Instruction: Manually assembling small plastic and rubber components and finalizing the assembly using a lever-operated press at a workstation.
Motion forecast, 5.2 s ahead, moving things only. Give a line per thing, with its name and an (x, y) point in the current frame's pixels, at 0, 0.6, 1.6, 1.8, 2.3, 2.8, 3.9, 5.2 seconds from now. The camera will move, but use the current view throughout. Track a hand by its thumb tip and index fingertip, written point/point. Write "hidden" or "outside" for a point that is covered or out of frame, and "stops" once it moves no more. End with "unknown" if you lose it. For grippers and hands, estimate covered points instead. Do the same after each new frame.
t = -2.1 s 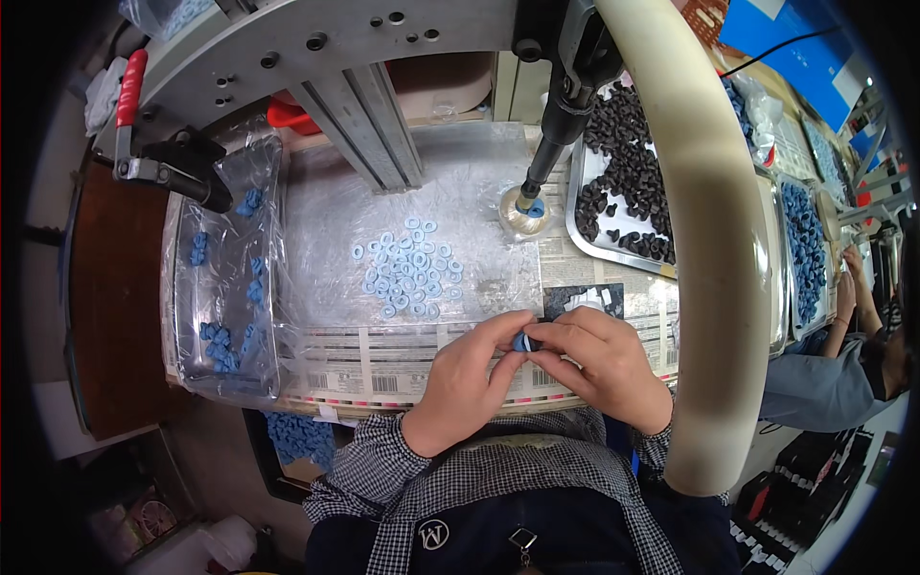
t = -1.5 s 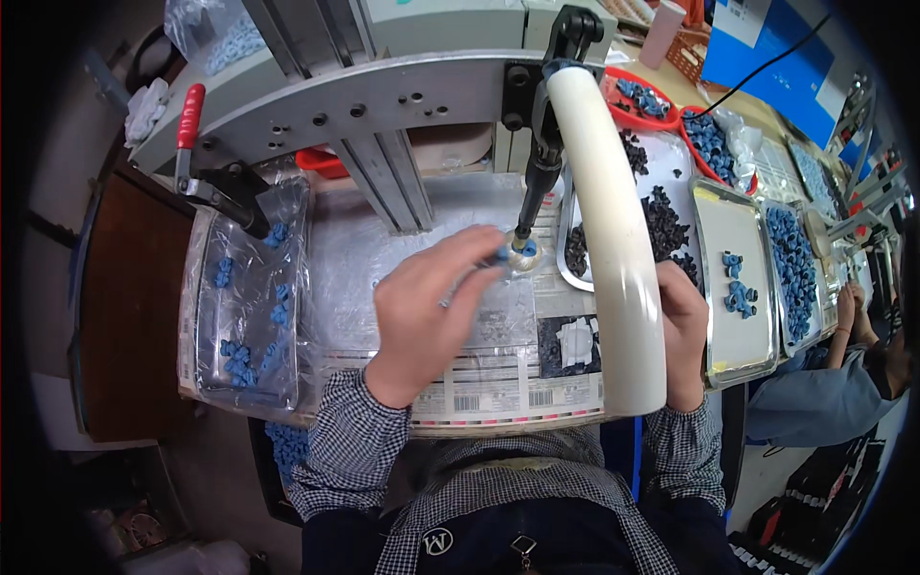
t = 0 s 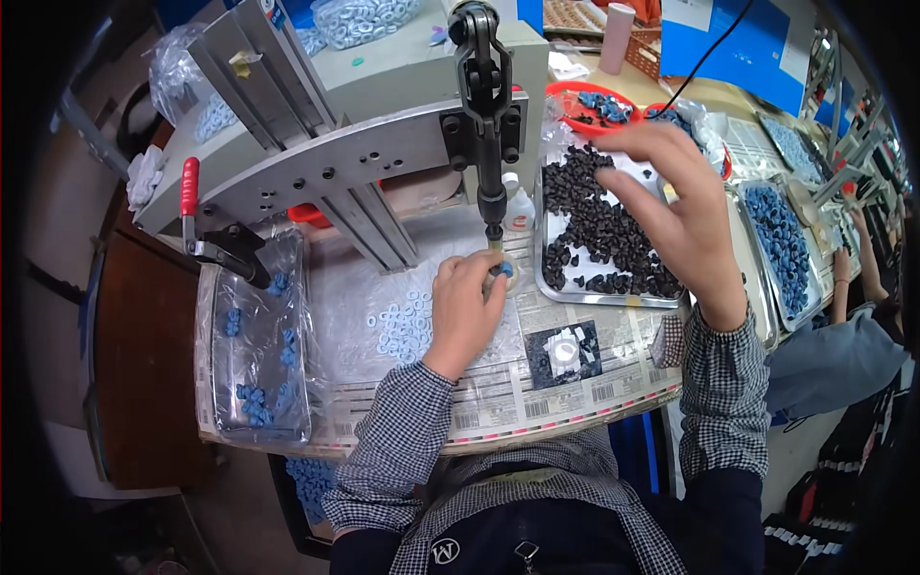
cream press lever handle: (622, 230) (502, 162) (608, 231) stops
small black rubber plug: hidden hidden hidden hidden (607, 267) hidden (553, 350) (525, 348)
light blue ring: hidden hidden hidden hidden hidden hidden (492, 352) (519, 350)
left hand: (501, 281)/(499, 261) (509, 286)/(499, 257) (407, 305)/(408, 298) (425, 300)/(428, 293) (428, 301)/(433, 291) (433, 294)/(437, 286) (491, 359)/(492, 341) (384, 355)/(377, 332)
right hand: (608, 176)/(609, 145) (415, 502)/(414, 401) (600, 271)/(594, 267) (610, 265)/(603, 251) (612, 272)/(604, 259) (628, 293)/(624, 276) (554, 362)/(549, 343) (525, 363)/(519, 338)

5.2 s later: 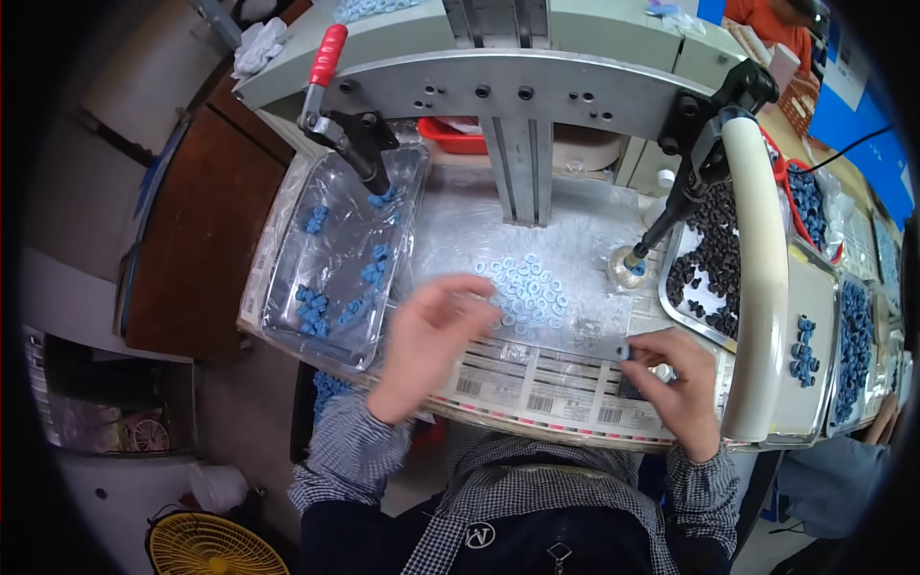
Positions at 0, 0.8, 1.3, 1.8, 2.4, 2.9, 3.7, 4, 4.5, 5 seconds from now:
blue and black plastic assembly: (635, 267) (635, 267) (635, 267) (635, 267) (635, 267) (635, 267) (635, 267) (635, 267) (635, 267) (715, 291)
blue plastic valve body: hidden (368, 222) (523, 323) (560, 349) (602, 354) (599, 359) (610, 362) (612, 365) (607, 362) (611, 328)
small black rubber plug: (631, 352) (679, 355) (690, 355) (661, 367) (626, 363) (610, 365) (620, 364) (621, 368) hidden hidden
light blue ring: (624, 352) (675, 354) (685, 355) (657, 358) (620, 361) (604, 363) (614, 363) (616, 367) hidden hidden
left hand: (486, 310)/(486, 283) (368, 239)/(366, 208) (514, 350)/(520, 301) (551, 366)/(560, 327) (595, 371)/(608, 335) (595, 375)/(612, 339) (601, 373)/(614, 344) (606, 379)/(621, 343) (596, 375)/(620, 342) (754, 352)/(798, 316)
right hand: (624, 367)/(629, 341) (675, 370)/(681, 349) (690, 368)/(694, 346) (663, 378)/(668, 363) (622, 378)/(630, 349) (614, 382)/(620, 356) (621, 378)/(627, 351) (620, 379)/(628, 360) (616, 376)/(625, 351) (696, 284)/(703, 266)

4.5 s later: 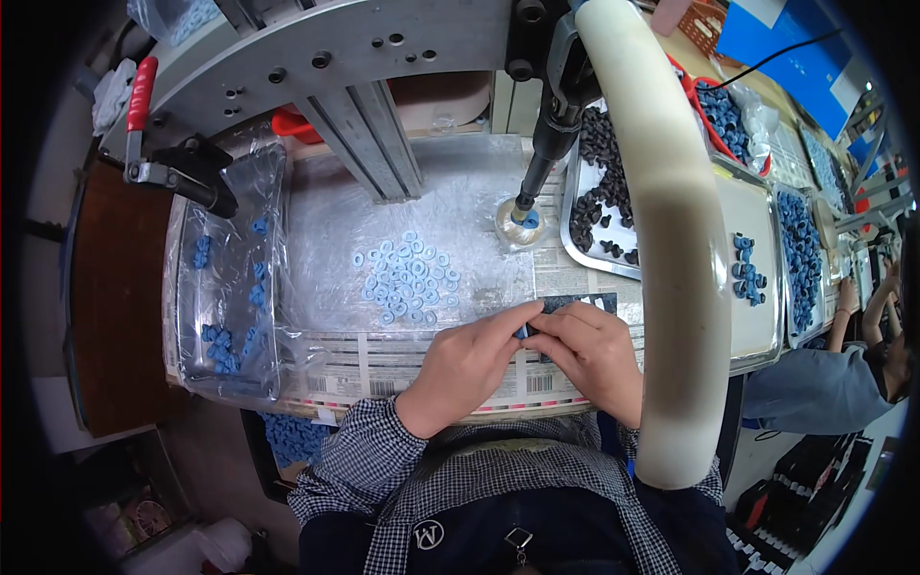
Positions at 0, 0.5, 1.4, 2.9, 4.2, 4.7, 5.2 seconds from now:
cream press lever handle: (676, 218) (681, 195) (660, 223) stops
blue and black plastic assembly: (529, 220) (632, 229) (753, 248) hidden hidden hidden hidden
blue plastic valve body: (520, 332) (518, 296) (511, 229) hidden (530, 220) stops
left hand: (514, 346)/(531, 308) (685, 317)/(743, 269) (500, 243)/(502, 216) (505, 240)/(496, 180) (453, 282)/(451, 272) (505, 307)/(514, 287) (508, 318)/(517, 302)
right hand: (535, 344)/(538, 316) (605, 227)/(610, 206) (729, 269)/(739, 251) (652, 209)/(659, 160) (647, 226)/(644, 213) (544, 325)/(543, 300) (537, 331)/(537, 310)

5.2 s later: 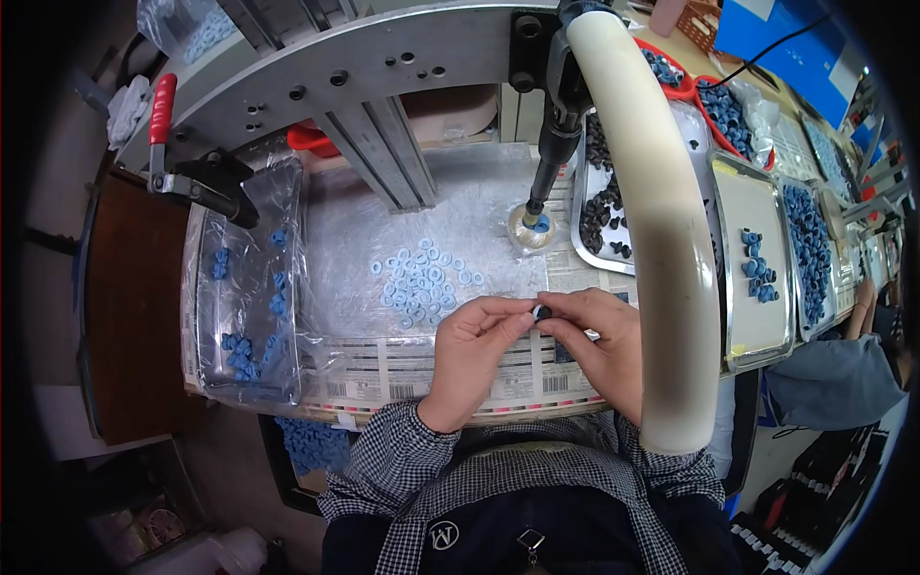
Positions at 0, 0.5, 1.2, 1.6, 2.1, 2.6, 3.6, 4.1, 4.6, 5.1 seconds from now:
cream press lever handle: (664, 218) (664, 218) (664, 218) (664, 218) (664, 218) (664, 218) (571, 209) outside outside outside
blue plastic valve body: (540, 224) (540, 224) (540, 224) (540, 224) (540, 224) (540, 224) hidden hidden (758, 243) hidden
small black rubber plug: (543, 312) (537, 317) (589, 300) (578, 309) (563, 321) (547, 332) hidden hidden hidden hidden
light blue ring: (536, 312) (531, 318) (582, 302) (572, 310) (558, 322) (543, 333) hidden hidden hidden hidden
blue plastic valve body: hidden hidden (288, 240) (255, 274) (509, 326) (538, 334) (651, 290) hidden (522, 224) (538, 221)
left hand: (521, 319)/(529, 304) (515, 321)/(521, 307) (287, 249)/(289, 226) (254, 284)/(249, 259) (504, 341)/(505, 307) (531, 347)/(531, 303) (619, 301)/(665, 274) unknown
right hand: (550, 331)/(549, 310) (537, 338)/(532, 307) (585, 315)/(588, 292) (620, 327)/(625, 307) (612, 334)/(618, 311) (553, 350)/(552, 316) (618, 251)/(620, 223) (537, 220)/(541, 200) (741, 239)/(749, 216) outside

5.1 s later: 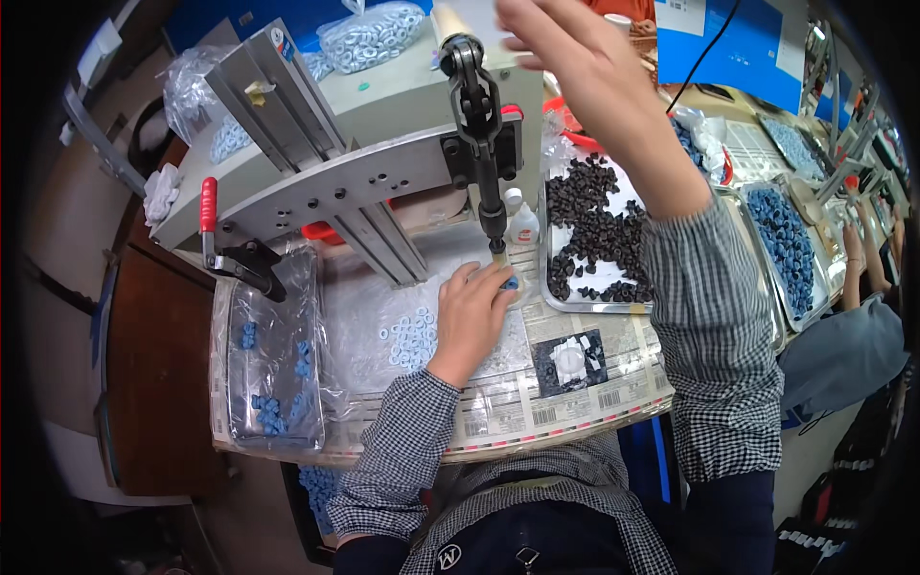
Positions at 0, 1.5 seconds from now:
left hand: (509, 294)/(506, 270) (456, 365)/(456, 358)
right hand: (493, 22)/(512, 2) (589, 270)/(588, 260)

